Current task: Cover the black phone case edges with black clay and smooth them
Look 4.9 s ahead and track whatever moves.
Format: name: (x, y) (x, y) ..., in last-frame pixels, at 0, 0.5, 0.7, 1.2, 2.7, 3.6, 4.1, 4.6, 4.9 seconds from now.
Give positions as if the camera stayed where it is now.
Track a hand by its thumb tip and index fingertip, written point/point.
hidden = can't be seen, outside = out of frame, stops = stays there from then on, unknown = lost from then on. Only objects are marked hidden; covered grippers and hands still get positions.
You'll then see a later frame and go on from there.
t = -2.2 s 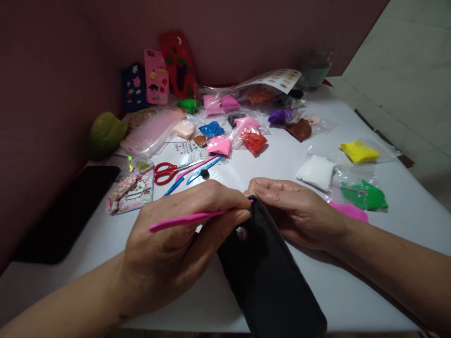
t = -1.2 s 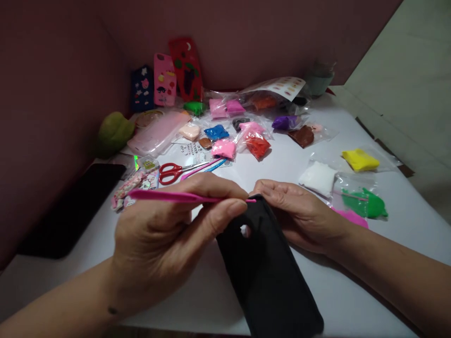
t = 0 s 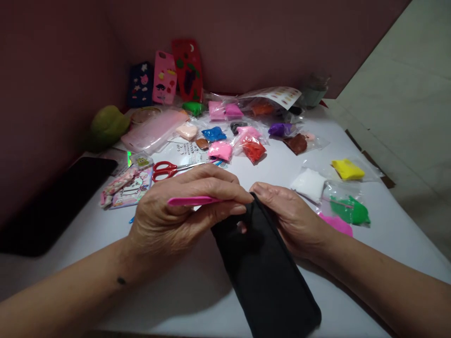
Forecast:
black phone case: (266, 268) (267, 269) (265, 268) (265, 268) (262, 252) (252, 226) (248, 222) (251, 229) (252, 239)
pink sculpting tool: (201, 201) (208, 199) (207, 198) (209, 211) (225, 166) (214, 166) (214, 169) (217, 173) (210, 161)
left hand: (246, 203)/(262, 203) (245, 201)/(259, 207) (245, 201)/(257, 205) (243, 206)/(259, 210) (235, 172)/(239, 196) (244, 185)/(237, 177) (246, 194)/(242, 182) (249, 196)/(245, 181) (236, 176)/(231, 178)
right hand: (249, 188)/(252, 204) (250, 188)/(249, 208) (248, 187)/(247, 209) (250, 190)/(252, 209) (256, 180)/(260, 189) (262, 168)/(255, 175) (263, 166)/(254, 173) (265, 164)/(250, 174) (258, 173)/(260, 188)

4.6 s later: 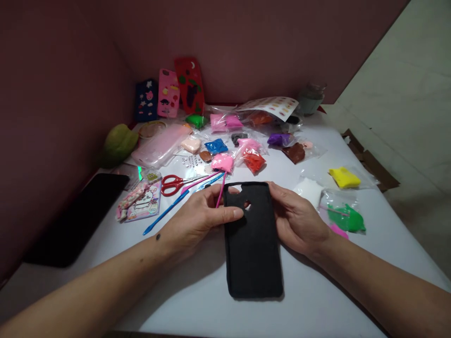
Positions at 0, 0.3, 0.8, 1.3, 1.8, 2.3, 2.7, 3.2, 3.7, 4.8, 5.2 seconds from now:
black phone case: (253, 240) (254, 250) (254, 258) (261, 268) (263, 269) (263, 269) (264, 264) (270, 263) (278, 265) (267, 247) (252, 223)
pink sculpting tool: (221, 190) (214, 179) (223, 191) (242, 221) (248, 231) (244, 229) (214, 204) (218, 200) hidden (223, 188) (206, 176)
left hand: (251, 211)/(246, 195) (238, 193)/(233, 192) (238, 197)/(237, 203) (246, 206)/(256, 201) (245, 208)/(257, 203) (241, 203)/(251, 196) (231, 192)/(243, 186) (230, 195)/(241, 194) unknown
right hand: (264, 181)/(251, 188) (258, 189)/(260, 201) (257, 192)/(262, 206) (257, 198)/(261, 209) (256, 200)/(262, 211) (255, 198)/(261, 209) (255, 197)/(264, 210) (255, 200)/(267, 210) (254, 198)/(267, 209) (259, 194)/(264, 212) (264, 199)/(273, 212)

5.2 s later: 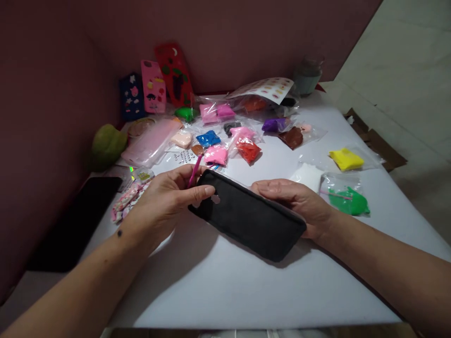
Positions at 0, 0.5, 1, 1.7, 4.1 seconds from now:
black phone case: (247, 216) (262, 236) (268, 245) (265, 240) (246, 198)
pink sculpting tool: (195, 171) (243, 248) (257, 262) (245, 259) (196, 168)
left hand: (217, 186)/(215, 179) (239, 212)/(252, 210) (246, 222)/(262, 223) (244, 218)/(252, 211) (224, 182)/(206, 184)
right hand: (257, 190)/(268, 202) (252, 205)/(262, 213) (247, 214)/(261, 225) (247, 205)/(252, 216) (257, 178)/(251, 184)

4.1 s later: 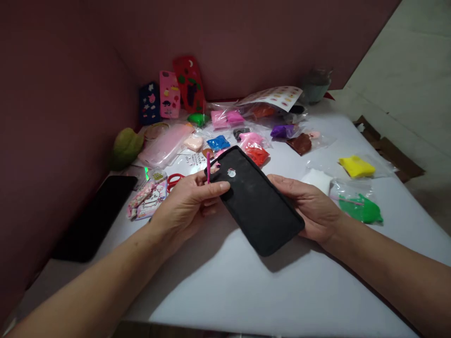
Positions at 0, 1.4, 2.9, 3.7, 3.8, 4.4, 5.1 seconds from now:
black phone case: (255, 200) (250, 213) hidden (242, 217) (241, 220) (240, 225) (252, 218)
pink sculpting tool: (209, 169) (217, 185) (243, 184) stops
left hand: (235, 183)/(217, 185) (252, 198)/(249, 181) (227, 178)/(226, 171) (232, 183)/(228, 200) (230, 183)/(229, 199) (225, 178)/(224, 188) (228, 179)/(226, 190)
right hand: (266, 181)/(261, 186) (261, 194)/(265, 177) unknown

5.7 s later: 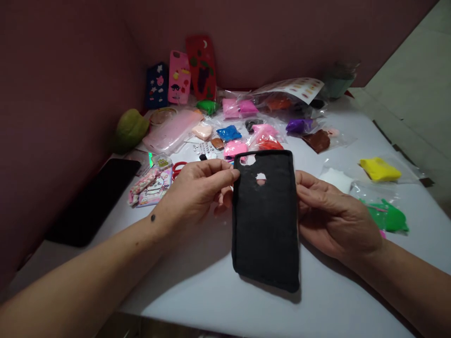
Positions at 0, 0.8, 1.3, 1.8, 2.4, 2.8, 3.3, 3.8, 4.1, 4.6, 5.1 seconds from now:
black phone case: (266, 219) (271, 213) (274, 237) (277, 268) (282, 281) (283, 284) (282, 284) (282, 285) (281, 285) (280, 282) (277, 236)
left hand: (244, 173)/(234, 186) (241, 169)/(242, 181) (251, 178)/(254, 193) (264, 198)/(262, 213) (274, 209)/(269, 225) (277, 214)/(268, 228) (276, 211)/(270, 227) (277, 213)/(269, 228) (279, 211)/(272, 228) (278, 210)/(267, 226) (263, 192)/(255, 207)
right hand: (293, 185)/(285, 185) (289, 173)/(268, 172) (278, 195)/(265, 183) (277, 211)/(271, 196) (279, 224)/(280, 215) (279, 224)/(282, 217) (276, 222)/(283, 219) (276, 225)/(283, 222) (277, 228)/(285, 225) (276, 222)/(282, 222) (287, 195)/(286, 191)

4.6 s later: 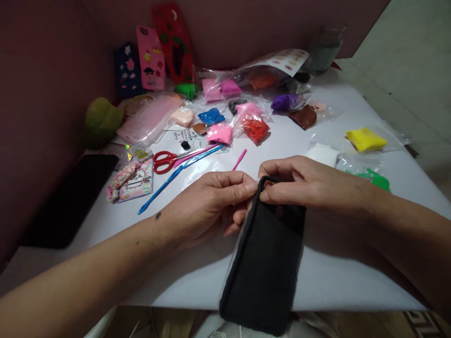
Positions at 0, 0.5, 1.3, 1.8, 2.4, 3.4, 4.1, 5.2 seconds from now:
black phone case: (265, 254) (261, 210) (262, 181) (261, 183) (264, 176) (266, 172) (264, 169) (254, 177)
left hand: (261, 186)/(250, 203) (245, 170)/(237, 185) (239, 162)/(232, 178) (236, 163)/(231, 176) (240, 168)/(236, 182) (241, 168)/(235, 183) (252, 172)/(241, 176) (255, 189)/(258, 177)
right hand: (261, 198)/(268, 198) (268, 168)/(268, 165) (263, 177)/(246, 163) (264, 182)/(243, 167) (262, 176)/(252, 162) (263, 175)/(255, 164) (253, 188)/(242, 171) (275, 140)/(268, 145)

